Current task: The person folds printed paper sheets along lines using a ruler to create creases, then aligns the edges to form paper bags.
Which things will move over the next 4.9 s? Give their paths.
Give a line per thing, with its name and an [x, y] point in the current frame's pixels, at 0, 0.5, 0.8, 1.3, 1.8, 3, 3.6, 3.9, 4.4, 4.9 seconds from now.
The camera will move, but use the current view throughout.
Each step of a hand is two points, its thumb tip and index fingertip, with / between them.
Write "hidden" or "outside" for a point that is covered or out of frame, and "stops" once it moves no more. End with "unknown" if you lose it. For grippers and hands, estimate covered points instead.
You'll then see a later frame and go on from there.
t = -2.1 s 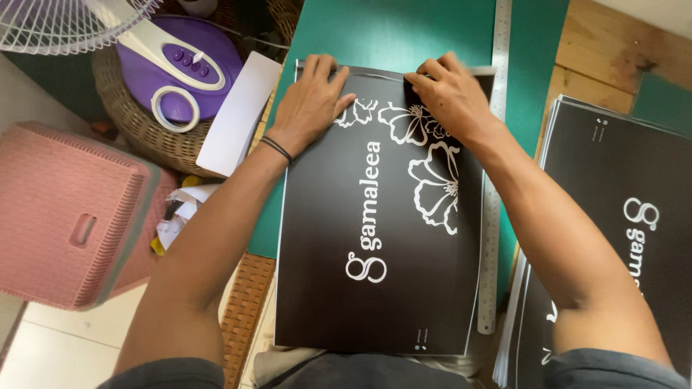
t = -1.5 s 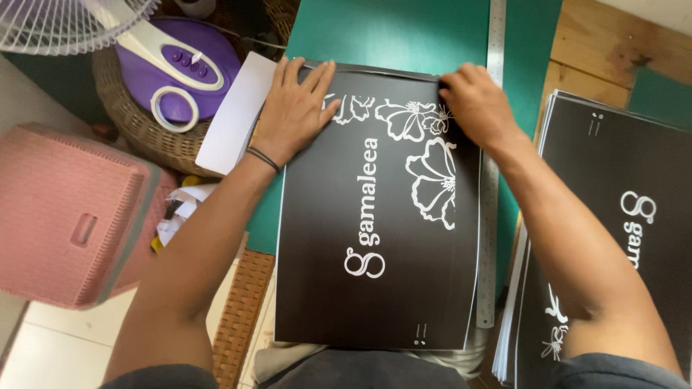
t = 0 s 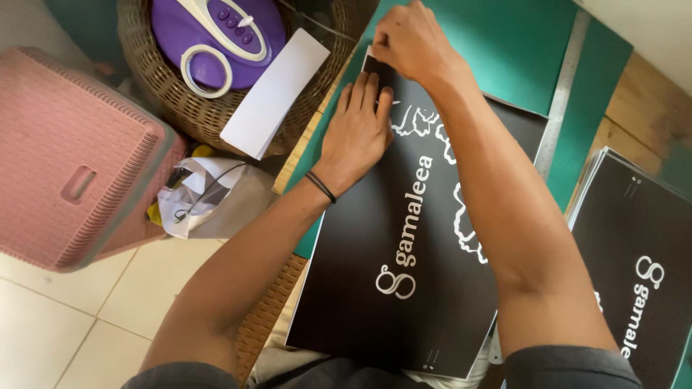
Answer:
black printed gamaleea paper bag sheet: [416, 218] [419, 220] [421, 218] [424, 219] [419, 222] [429, 230] [428, 231] [430, 232] [431, 231] [426, 241]
white tape backing strip: hidden hidden [383, 56] [485, 118] hidden hidden hidden hidden hidden hidden
left hand: [385, 122]/[384, 88] [391, 122]/[385, 91] [391, 121]/[383, 97] [397, 120]/[387, 93] [409, 99]/[393, 78] [413, 100]/[408, 57] [424, 110]/[438, 70] [421, 113]/[430, 73] [396, 108]/[400, 52] [392, 98]/[379, 49]
right hand: [374, 48]/[383, 45] [377, 48]/[389, 41] [379, 50]/[386, 46] [498, 161]/[503, 149] outside [450, 98]/[462, 71] [472, 113]/[476, 104] [532, 134]/[534, 127] [535, 135]/[544, 128] [482, 126]/[497, 94]

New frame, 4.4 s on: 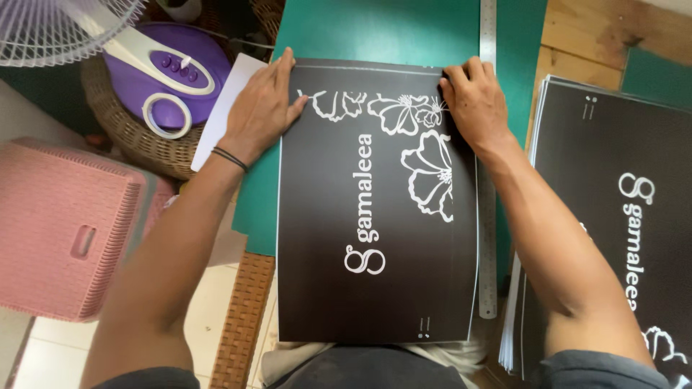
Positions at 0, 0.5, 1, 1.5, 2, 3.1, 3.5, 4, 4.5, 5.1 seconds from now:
black printed gamaleea paper bag sheet: [378, 201] [372, 211] [352, 156] [364, 205] [371, 201] stops
left hand: [305, 100]/[286, 50] [292, 91]/[259, 52] [260, 75]/[293, 84] [287, 100]/[280, 76] [293, 92]/[274, 48] [342, 100]/[339, 57] [341, 104]/[333, 67] [334, 110]/[323, 62] [323, 108]/[302, 58] [321, 110]/[287, 54]
right hand: [442, 83]/[448, 75] [387, 91]/[389, 58] [382, 282]/[366, 270] [453, 81]/[470, 51] [352, 65]/[348, 63] [361, 83]/[352, 72] [373, 91]/[364, 73] [395, 91]/[382, 72] [415, 88]/[408, 72] [438, 92]/[437, 75]

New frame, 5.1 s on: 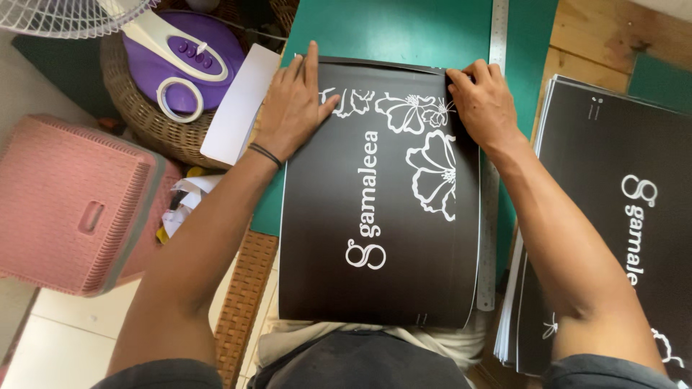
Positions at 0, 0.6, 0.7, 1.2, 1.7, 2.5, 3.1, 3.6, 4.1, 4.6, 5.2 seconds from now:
white tape backing strip: hidden hidden hidden hidden hidden [317, 54] [461, 181] [593, 297] outside outside hidden
left hand: [337, 100]/[309, 43] [330, 105]/[314, 79] [331, 109]/[314, 84] [334, 113]/[306, 79] [335, 114]/[307, 79] [337, 114]/[308, 78] [339, 112]/[312, 77] [336, 107]/[312, 63] [334, 86]/[313, 60] [333, 86]/[313, 56] [325, 87]/[309, 57]
right hand: [451, 90]/[452, 73] [440, 88]/[444, 75] [408, 86]/[404, 70] [301, 50]/[305, 47] [306, 53]/[313, 46] [309, 38]/[318, 42] [339, 68]/[336, 52] outside outside outside [502, 196]/[504, 173]

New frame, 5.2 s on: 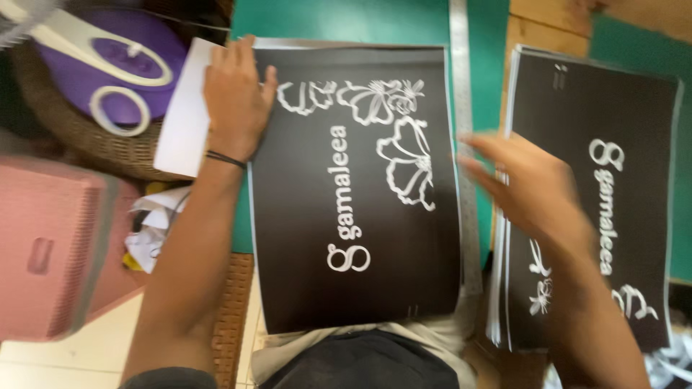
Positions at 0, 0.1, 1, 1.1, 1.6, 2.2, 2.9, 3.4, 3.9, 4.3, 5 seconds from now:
black printed gamaleea paper bag sheet: [355, 184] [358, 183] [360, 189] [359, 186] [357, 183] [354, 182] [340, 180] [339, 117] [342, 114] [348, 121] [340, 119]
long steel ruler: [464, 124] [464, 124] [464, 124] [464, 124] [464, 124] [464, 124] [458, 134] [364, 106] [358, 118] stops
left hand: [274, 70]/[250, 38] [277, 71]/[255, 38] [288, 84]/[296, 43] [289, 84]/[295, 43] [293, 84]/[271, 48] [291, 81]/[263, 41] [371, 97]/[353, 43] [354, 11]/outside [349, 14]/outside outside outside
right hand: [471, 171]/[472, 147] [382, 106]/[375, 74] [336, 65]/[339, 58] [371, 59]/[372, 54] [409, 65]/[415, 64] [419, 60]/[423, 49] [465, 289]/[471, 243] [371, 275]/[380, 227] [363, 246]/[377, 211] stops

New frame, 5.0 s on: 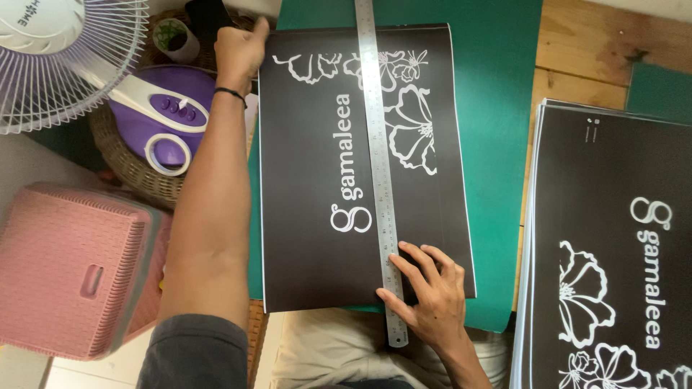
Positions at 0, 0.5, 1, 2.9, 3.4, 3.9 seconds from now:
black printed gamaleea paper bag sheet: [360, 164] [357, 164] [361, 163] [359, 172] [359, 174] [367, 177]
long steel ruler: [379, 162] [377, 163] [377, 167] [376, 179] [377, 181] [384, 182]
left hand: [259, 24]/[252, 57] [256, 30]/[255, 50] [375, 80]/[360, 42] unknown
right hand: [379, 290]/[395, 256] [376, 288]/[393, 255] [378, 289]/[393, 257] [371, 307]/[393, 262] [374, 307]/[394, 264] [395, 285]/[397, 267]

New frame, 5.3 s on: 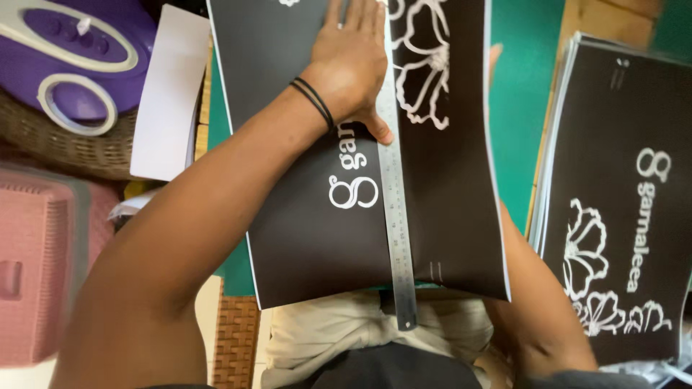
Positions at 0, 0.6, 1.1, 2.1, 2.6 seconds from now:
long steel ruler: [388, 135] [381, 133] [381, 134] [389, 125] [391, 181]
left hand: [383, 147]/[378, 1] [372, 150]/[368, 5] [375, 150]/[366, 5] [386, 128]/[372, 13] [368, 57]/outside
right hand: [465, 64]/[422, 45] outside outside [473, 294]/[421, 212] [438, 354]/[419, 296]

